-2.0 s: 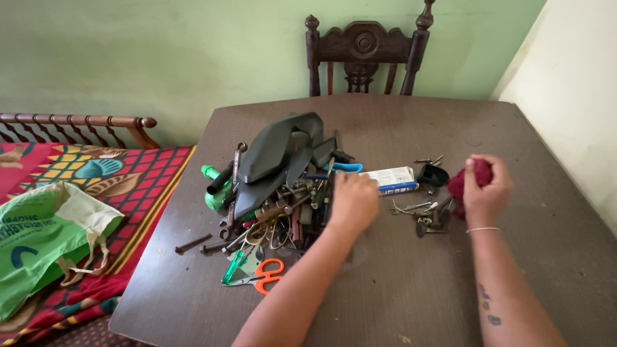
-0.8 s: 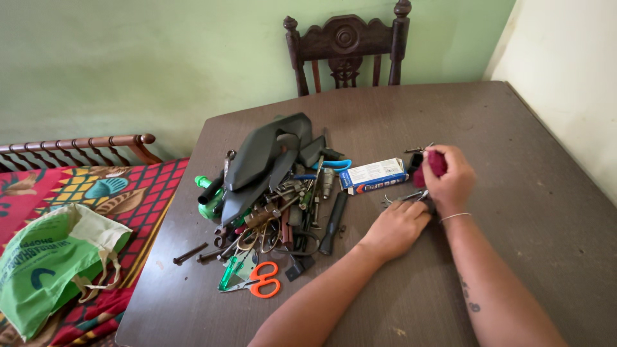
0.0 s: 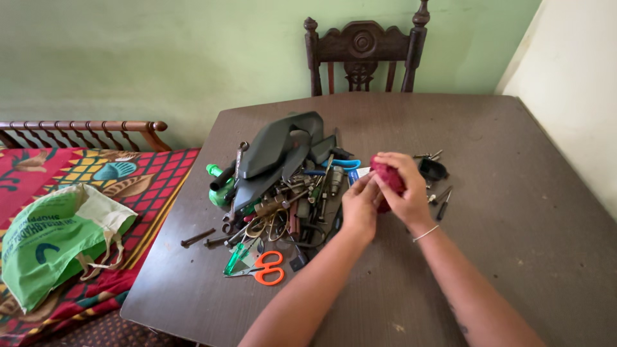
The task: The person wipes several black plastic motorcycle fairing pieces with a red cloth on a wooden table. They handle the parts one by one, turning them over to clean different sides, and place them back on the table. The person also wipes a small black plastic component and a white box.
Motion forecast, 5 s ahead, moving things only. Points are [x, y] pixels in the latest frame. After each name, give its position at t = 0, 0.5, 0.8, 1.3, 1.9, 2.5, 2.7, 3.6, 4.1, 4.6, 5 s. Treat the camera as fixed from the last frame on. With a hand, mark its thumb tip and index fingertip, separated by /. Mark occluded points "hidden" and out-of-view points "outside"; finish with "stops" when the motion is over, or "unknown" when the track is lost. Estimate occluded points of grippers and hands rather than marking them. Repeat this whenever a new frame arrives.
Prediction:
red cloth: [388, 178] [386, 181] [402, 186] [372, 187] [364, 195] [367, 196] [360, 203] [371, 199] [370, 195] [369, 185] [398, 178]
left hand: [374, 179]/[376, 174] [380, 189]/[388, 191] [390, 197]/[389, 193] [378, 195]/[379, 180] [358, 187]/[374, 181] [363, 187]/[379, 186] [350, 186]/[376, 180] [358, 181]/[381, 179] [365, 188]/[376, 176] [365, 185]/[377, 178] [397, 196]/[394, 186]
right hand: [379, 178]/[381, 162] [379, 178]/[378, 167] [402, 156]/[401, 160] [370, 190]/[362, 173] [359, 197]/[353, 181] [361, 200]/[354, 185] [354, 211]/[348, 196] [361, 197]/[362, 183] [365, 198]/[361, 184] [371, 190]/[362, 171] [407, 158]/[404, 158]

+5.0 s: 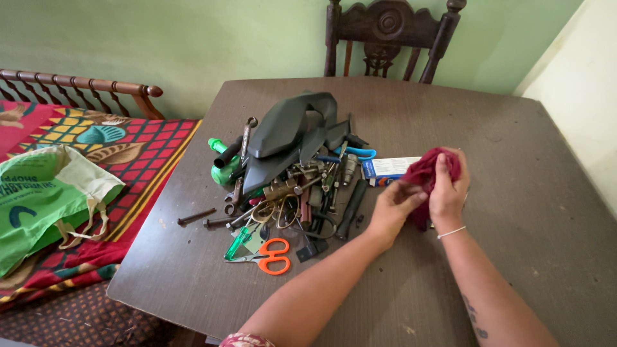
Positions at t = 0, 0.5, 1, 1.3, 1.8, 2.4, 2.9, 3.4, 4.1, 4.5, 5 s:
red cloth: [426, 176] [418, 171] [526, 165] [493, 178] [479, 190] [474, 186] [499, 194] [454, 177] [459, 167] [401, 185] [423, 174]
small black plastic component: [456, 169] [456, 169] [456, 169] [456, 169] [456, 169] [455, 159] [502, 165] [492, 162] stops
left hand: [421, 195]/[418, 184] [414, 187]/[413, 181] [399, 171]/[398, 166] [338, 167]/[339, 167] [344, 171]/[343, 172] [343, 173]/[345, 170] [379, 190]/[379, 184] [404, 211]/[401, 207] [416, 204]/[408, 198] [388, 173]/[402, 167] [386, 179]/[407, 186]
right hand: [441, 155]/[435, 156] [426, 161]/[429, 156] [545, 158]/[554, 152] [505, 164]/[516, 165] [481, 164]/[487, 161] [456, 169]/[467, 170] [498, 174]/[508, 177] [449, 176]/[449, 149] [448, 169]/[456, 150] [390, 187]/[387, 166] [422, 164]/[425, 157]

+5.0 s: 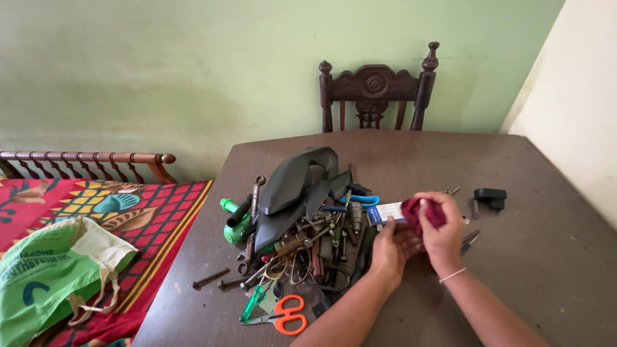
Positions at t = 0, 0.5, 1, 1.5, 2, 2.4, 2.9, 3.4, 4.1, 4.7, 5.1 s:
red cloth: [422, 213] [389, 227] [413, 223] [395, 234] [411, 221] [470, 213] [391, 237] [457, 214] [488, 200] [463, 228] [450, 227]
left hand: [388, 219]/[409, 225] [383, 219]/[401, 217] [398, 219]/[406, 232] [384, 221]/[404, 214] [401, 224]/[416, 235] [402, 223]/[409, 226] [378, 224]/[399, 221] [429, 222]/[432, 232] [349, 213]/[349, 214] [396, 226]/[383, 217] [422, 249]/[410, 236]
right hand: [420, 203]/[422, 197] [389, 234]/[378, 213] [412, 203]/[409, 202] [388, 239]/[381, 224] [399, 216]/[403, 208] [475, 188]/[471, 199] [382, 238]/[371, 225] [467, 186]/[462, 185] [482, 199]/[485, 194] [454, 232]/[449, 225] [444, 231]/[433, 220]

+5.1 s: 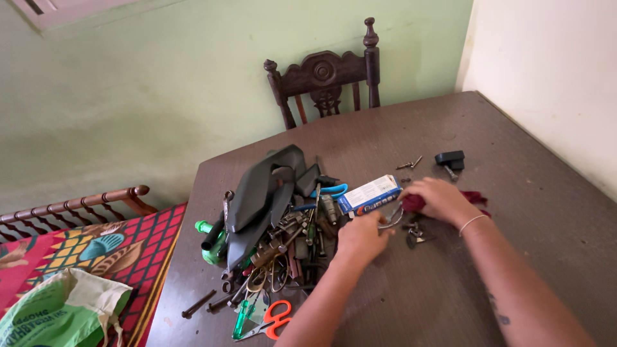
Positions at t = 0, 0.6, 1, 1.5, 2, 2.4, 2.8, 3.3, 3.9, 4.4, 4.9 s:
red cloth: [419, 202] [382, 208] [373, 216] [379, 198] [400, 205] [416, 221] [380, 221] [376, 212] [408, 219] [384, 207] [352, 196]
dark metal rod: hidden hidden hidden hidden hidden [393, 218] [369, 204] hidden hidden hidden hidden
left hand: [393, 233]/[381, 222] [372, 203]/[393, 203] [354, 206]/[378, 197] [375, 210]/[381, 201] [392, 214]/[395, 213] [401, 219]/[404, 220] [360, 203]/[364, 221] [358, 203]/[375, 204] [403, 225]/[405, 233] [383, 219]/[387, 213] [369, 213]/[375, 204]
right hand: [415, 208]/[402, 200] [374, 211]/[369, 198] [364, 223]/[361, 209] [370, 204]/[364, 186] [383, 181]/[378, 176] [405, 166]/[391, 180] [378, 186]/[357, 188] [361, 200]/[360, 182] [398, 172]/[385, 192] [383, 183]/[378, 179] [355, 205]/[358, 177]

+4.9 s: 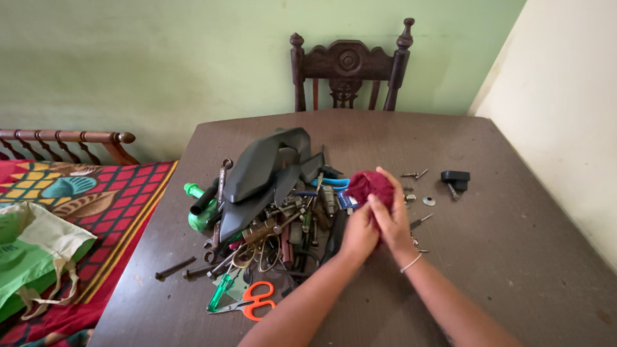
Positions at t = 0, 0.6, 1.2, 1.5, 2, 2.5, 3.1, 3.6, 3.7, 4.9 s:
red cloth: [370, 189] [373, 208] [376, 210] [394, 213] [430, 199] [415, 197] [404, 194] [402, 197] [408, 202] [414, 203]
left hand: [379, 210]/[385, 202] [394, 226]/[388, 230] [371, 212]/[373, 203] [371, 210]/[369, 209] [387, 208]/[395, 222] [365, 201]/[383, 204] [391, 215]/[391, 216] [392, 218]/[396, 224] [400, 220]/[403, 234] [405, 214]/[414, 211]
right hand: [372, 199]/[380, 171] [390, 192]/[388, 194] [364, 206]/[375, 187] [368, 210]/[376, 202] [388, 186]/[393, 182] [380, 198]/[375, 194] [379, 195]/[386, 186] [377, 191]/[379, 181] [383, 184]/[387, 186] [402, 189]/[389, 180]

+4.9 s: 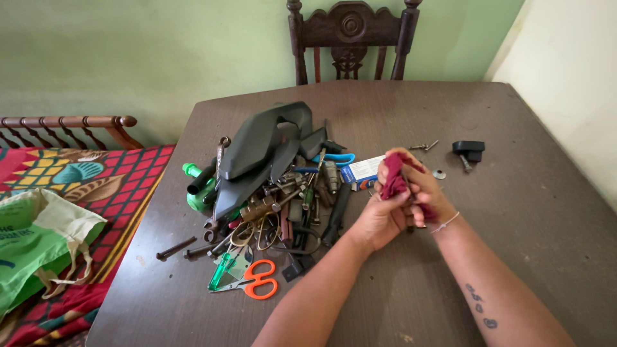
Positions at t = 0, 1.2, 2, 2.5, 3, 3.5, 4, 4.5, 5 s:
red cloth: [400, 179] [494, 181] [425, 207] stops
small metal screws: [424, 147] [424, 147] [424, 147] [416, 147] [420, 160] [411, 179] [418, 188] [418, 188] hidden
left hand: [404, 192]/[414, 189] [312, 176]/[311, 170] [348, 191]/[343, 186] [397, 206]/[392, 200] [398, 204]/[393, 196] [400, 201]/[398, 188] [395, 206]/[409, 192] [402, 201]/[397, 195] [392, 184]/[385, 182]
right hand: [401, 165]/[388, 157] [515, 160]/[519, 157] [443, 167]/[448, 164] [432, 169]/[423, 140] [431, 162]/[429, 156] [424, 178]/[426, 177] [444, 172]/[443, 162] [431, 187]/[432, 181] [430, 195]/[428, 186]

